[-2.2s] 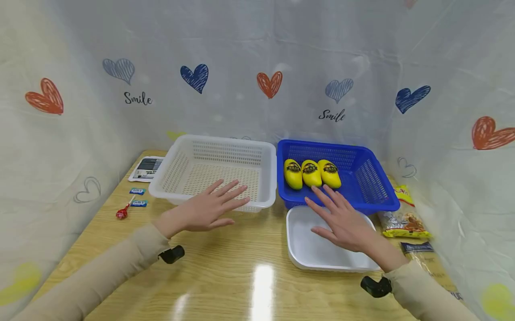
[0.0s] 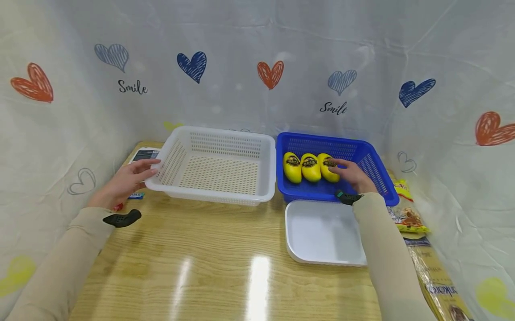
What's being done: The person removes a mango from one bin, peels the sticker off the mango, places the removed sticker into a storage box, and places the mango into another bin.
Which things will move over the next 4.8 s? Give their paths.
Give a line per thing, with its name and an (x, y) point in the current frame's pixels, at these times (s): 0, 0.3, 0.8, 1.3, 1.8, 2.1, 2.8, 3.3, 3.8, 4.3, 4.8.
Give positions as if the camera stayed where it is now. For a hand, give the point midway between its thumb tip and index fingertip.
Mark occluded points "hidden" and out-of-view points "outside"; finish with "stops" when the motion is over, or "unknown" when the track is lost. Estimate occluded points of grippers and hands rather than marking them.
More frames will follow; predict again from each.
yellow mango: (328, 168) (329, 168) (330, 169) (337, 166) (320, 163) (293, 191) (252, 244) (249, 233) stops
round black and gold sticker: (329, 162) (330, 162) (329, 164) (336, 160) (321, 157) (294, 186) (250, 238) (248, 228) stops
left hand: (155, 165) (155, 165) (156, 165) (155, 166) (155, 166) (155, 166) (155, 166) (155, 166) (155, 166) (159, 163) (229, 224)
right hand: (327, 165) (325, 168) (326, 168) (333, 164) (319, 163) (294, 194) (248, 245) (245, 233) (244, 232) (251, 221) (252, 217)

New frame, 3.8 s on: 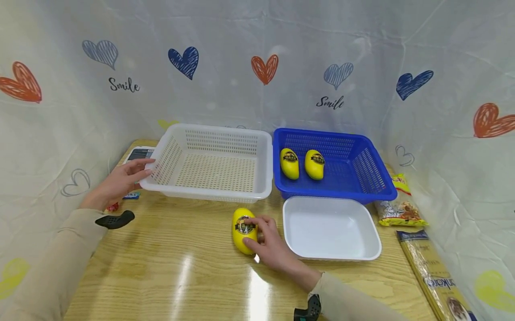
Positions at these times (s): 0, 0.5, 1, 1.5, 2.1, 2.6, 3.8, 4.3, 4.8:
round black and gold sticker: (245, 226) (246, 225) (245, 225) (245, 224) (246, 227) (243, 227) (309, 218) (302, 224) (301, 224)
left hand: (150, 166) (153, 163) (225, 223) (238, 227) (242, 228) stops
right hand: (241, 231) (248, 220) (249, 216) (246, 218) (245, 224) (244, 227) (307, 216) (300, 223) (300, 225)

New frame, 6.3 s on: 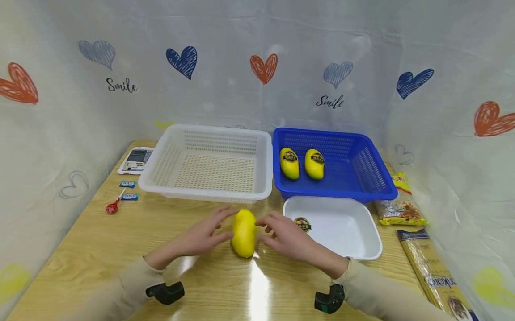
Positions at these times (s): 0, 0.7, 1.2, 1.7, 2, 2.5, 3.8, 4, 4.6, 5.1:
yellow mango: (244, 233) (244, 233) (242, 234) (243, 231) (245, 196) (237, 165) (228, 177) stops
left hand: (234, 221) (154, 161) (148, 167) stops
right hand: (255, 231) (240, 232) (235, 234) (235, 229) (238, 190) (229, 157) (240, 167) (262, 179) (331, 163) (327, 154)

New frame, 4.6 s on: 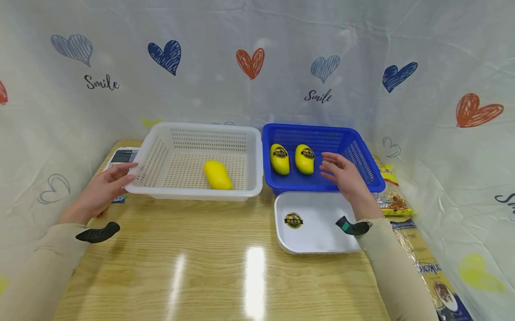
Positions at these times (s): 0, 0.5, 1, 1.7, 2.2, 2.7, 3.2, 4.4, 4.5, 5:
yellow mango: (304, 159) (304, 159) (304, 159) (306, 161) (304, 158) (288, 172) (251, 237) (236, 237) (235, 237) (240, 235)
round black and gold sticker: (307, 152) (307, 152) (307, 152) (307, 155) (303, 152) (290, 165) (249, 230) (236, 231) (236, 231) (243, 229)
left hand: (132, 170) (132, 169) (133, 169) (133, 169) (133, 169) (133, 169) (133, 169) (126, 164) (122, 163) (187, 208)
right hand: (321, 158) (316, 149) (304, 151) (301, 156) (299, 154) (285, 169) (246, 235) (231, 237) (232, 236) (240, 228)

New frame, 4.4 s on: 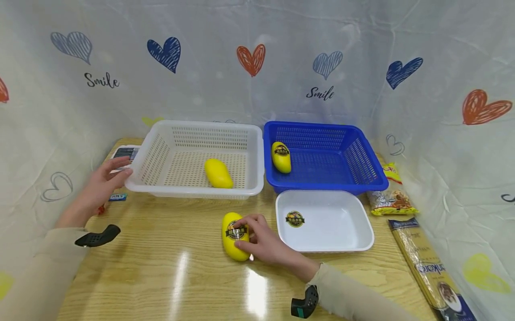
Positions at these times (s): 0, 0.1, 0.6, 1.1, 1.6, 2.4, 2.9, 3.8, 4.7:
round black and gold sticker: (236, 231) (236, 231) (243, 229) (241, 229) (237, 228) (236, 231) (261, 210) (314, 219) (314, 219)
left hand: (126, 163) (122, 161) (187, 207) (234, 233) stops
right hand: (232, 236) (233, 235) (241, 227) (243, 224) (239, 226) (235, 228) (262, 209) (309, 217) (312, 219)

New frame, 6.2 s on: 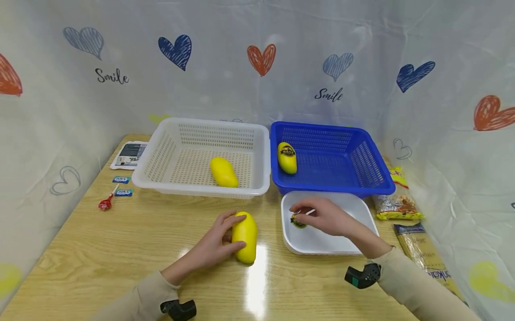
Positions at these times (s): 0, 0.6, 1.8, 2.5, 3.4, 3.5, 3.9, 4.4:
yellow mango: (245, 237) (239, 236) (252, 212) (240, 158) (231, 170) (231, 170) (236, 171) (236, 171)
left hand: (243, 230) (203, 196) (143, 162) stops
right hand: (291, 216) (238, 234) (249, 209) (232, 155) (226, 164) (226, 164) (230, 155) (294, 132)

